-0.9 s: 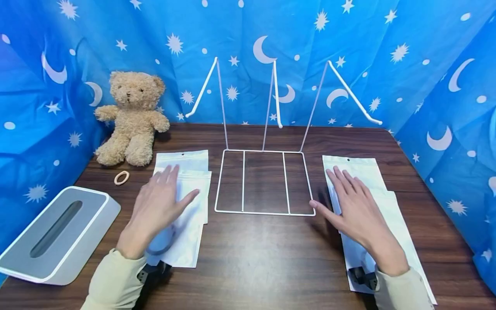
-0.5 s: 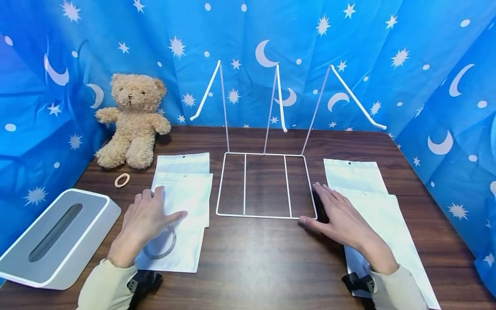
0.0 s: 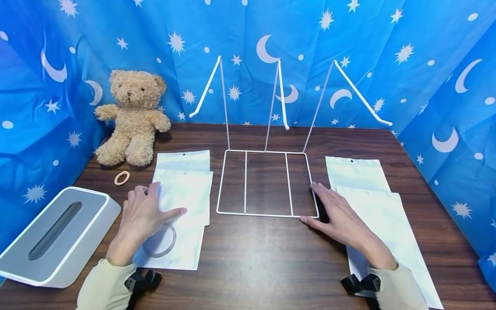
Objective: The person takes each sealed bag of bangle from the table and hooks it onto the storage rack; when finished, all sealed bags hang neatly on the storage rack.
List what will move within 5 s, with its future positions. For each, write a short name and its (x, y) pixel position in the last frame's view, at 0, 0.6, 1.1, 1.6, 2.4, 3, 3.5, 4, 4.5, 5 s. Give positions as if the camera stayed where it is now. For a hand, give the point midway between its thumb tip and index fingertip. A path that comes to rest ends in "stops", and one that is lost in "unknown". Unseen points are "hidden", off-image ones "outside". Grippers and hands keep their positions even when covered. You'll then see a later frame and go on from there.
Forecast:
sealed bag with gray bangle: (176, 219) (179, 220) (186, 213) (195, 185) (199, 169) (204, 168) (206, 170) (221, 155) (232, 115) (230, 115)
left hand: (175, 197) (173, 190) (183, 183) (165, 167) (160, 142) (161, 142) (160, 145) (183, 118) (199, 93) (199, 94)

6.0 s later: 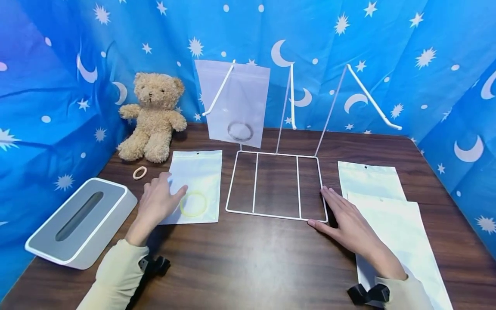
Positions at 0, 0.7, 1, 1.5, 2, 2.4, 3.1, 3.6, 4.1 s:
sealed bag with yellow bangle: (193, 186) (196, 187) (194, 185) (218, 179) (276, 186) (277, 174) (280, 140) (282, 122) (282, 116)
left hand: (181, 179) (186, 177) (185, 173) (208, 181) (248, 180) (252, 171) (265, 132) (271, 113) (268, 115)

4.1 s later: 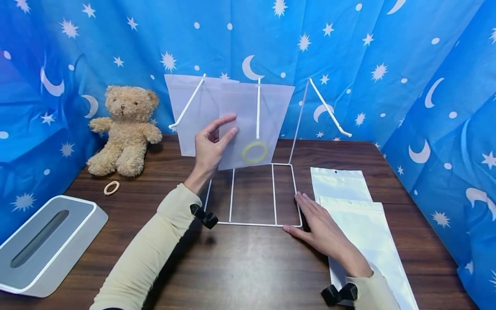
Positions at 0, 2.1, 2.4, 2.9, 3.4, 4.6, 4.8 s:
sealed bag with brownish bangle: (362, 250) (362, 250) (360, 249) (357, 244) (355, 223) (337, 177) (334, 173)
left hand: (238, 124) (216, 204) (215, 205) unknown

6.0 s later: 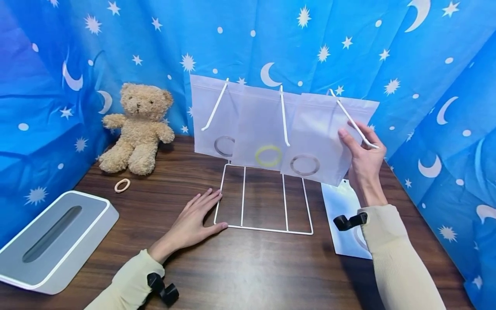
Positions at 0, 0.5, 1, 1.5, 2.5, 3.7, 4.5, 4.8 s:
sealed bag with brownish bangle: (324, 139) (324, 138) (330, 129) stops
sealed bag with brownish bangle: (349, 215) (349, 215) (349, 215) (349, 215) (366, 218) (292, 191) (281, 188) (279, 182)
right hand: (349, 127) (349, 128) (378, 160) (379, 205) (382, 205) (314, 189) (303, 183) (298, 171)

